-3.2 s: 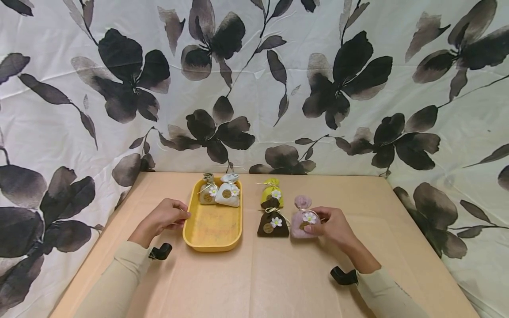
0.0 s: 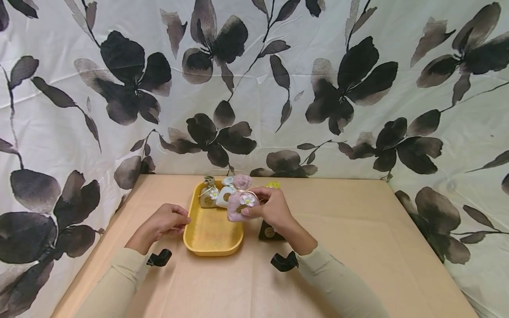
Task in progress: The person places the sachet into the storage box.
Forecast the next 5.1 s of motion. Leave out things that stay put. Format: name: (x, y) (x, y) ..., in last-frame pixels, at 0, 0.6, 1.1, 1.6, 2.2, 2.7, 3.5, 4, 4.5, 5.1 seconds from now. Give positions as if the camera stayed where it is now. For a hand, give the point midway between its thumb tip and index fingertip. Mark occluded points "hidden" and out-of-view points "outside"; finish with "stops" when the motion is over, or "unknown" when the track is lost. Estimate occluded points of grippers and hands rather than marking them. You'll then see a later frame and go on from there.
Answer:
pink sachet: (241, 203) (228, 198) (220, 195) (214, 193) (209, 191) (206, 190) (204, 194) (202, 196) stops
right hand: (249, 203) (236, 198) (228, 195) (222, 194) (216, 191) (214, 191) (211, 195) (209, 197) (210, 199) (212, 201)

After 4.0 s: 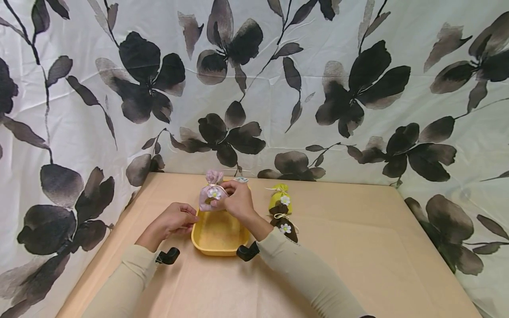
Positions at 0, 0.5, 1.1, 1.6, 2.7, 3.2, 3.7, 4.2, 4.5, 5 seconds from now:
pink sachet: (212, 195) (212, 197) (213, 199) (212, 201) (216, 209) stops
dark brown sachet: (283, 226) (283, 226) (283, 226) (283, 226) (283, 226) (283, 226) (283, 224) (287, 222) (287, 219) (284, 209)
right hand: (220, 196) (221, 198) (222, 200) (221, 202) (274, 203) (294, 219) (289, 232) (291, 230) (293, 227) (292, 220)

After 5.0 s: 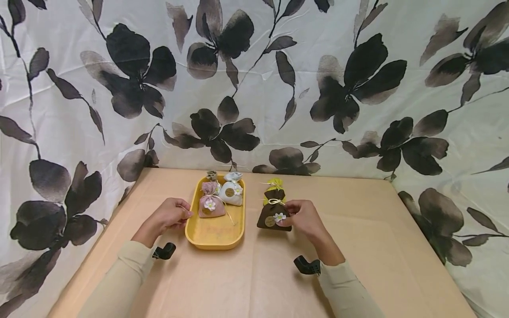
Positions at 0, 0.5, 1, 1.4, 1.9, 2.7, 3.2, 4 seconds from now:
dark brown sachet: (274, 215) (270, 207) (261, 205) (254, 203) (242, 201) (233, 195) (229, 191) (224, 192)
right hand: (286, 216) (281, 211) (273, 207) (267, 205) (255, 204) (247, 197) (242, 193) (236, 194)

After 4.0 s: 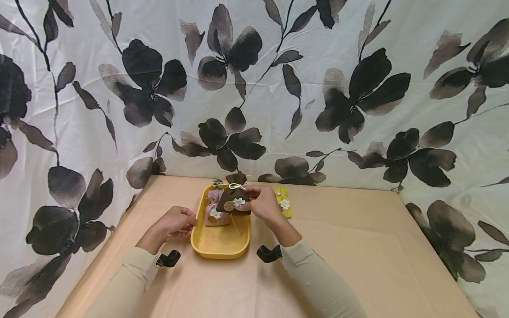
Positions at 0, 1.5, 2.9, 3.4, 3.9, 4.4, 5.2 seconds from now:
dark brown sachet: (235, 198) (233, 203) (232, 211) (232, 212) (233, 212) (234, 216) (234, 216)
right hand: (245, 200) (243, 206) (242, 214) (243, 214) (244, 215) (254, 209) (287, 203)

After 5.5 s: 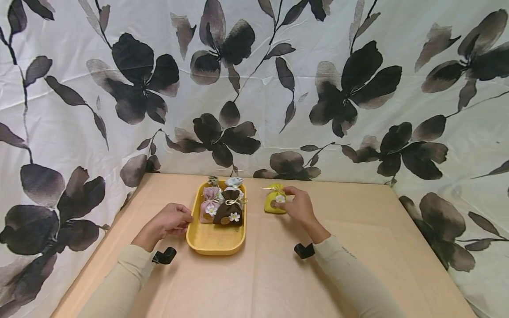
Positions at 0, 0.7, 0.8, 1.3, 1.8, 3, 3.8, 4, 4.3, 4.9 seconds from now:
yellow sachet: (275, 201) (275, 200) (274, 200) (277, 199) (279, 198) (269, 198) (255, 201) (251, 201) (246, 202) (233, 204)
right hand: (285, 197) (285, 201) (285, 201) (287, 200) (290, 199) (279, 201) (265, 205) (262, 205) (257, 206) (245, 206)

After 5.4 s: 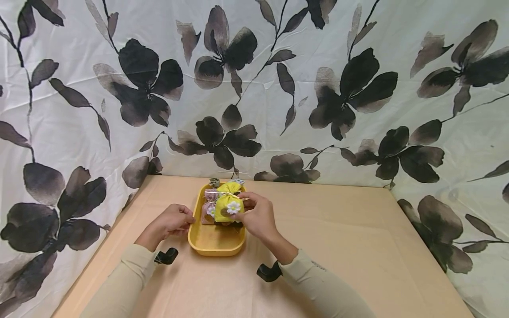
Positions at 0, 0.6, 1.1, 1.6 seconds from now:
yellow sachet: (228, 205) (222, 210) (216, 217) (215, 220)
right hand: (239, 208) (232, 214) (227, 220) (228, 224)

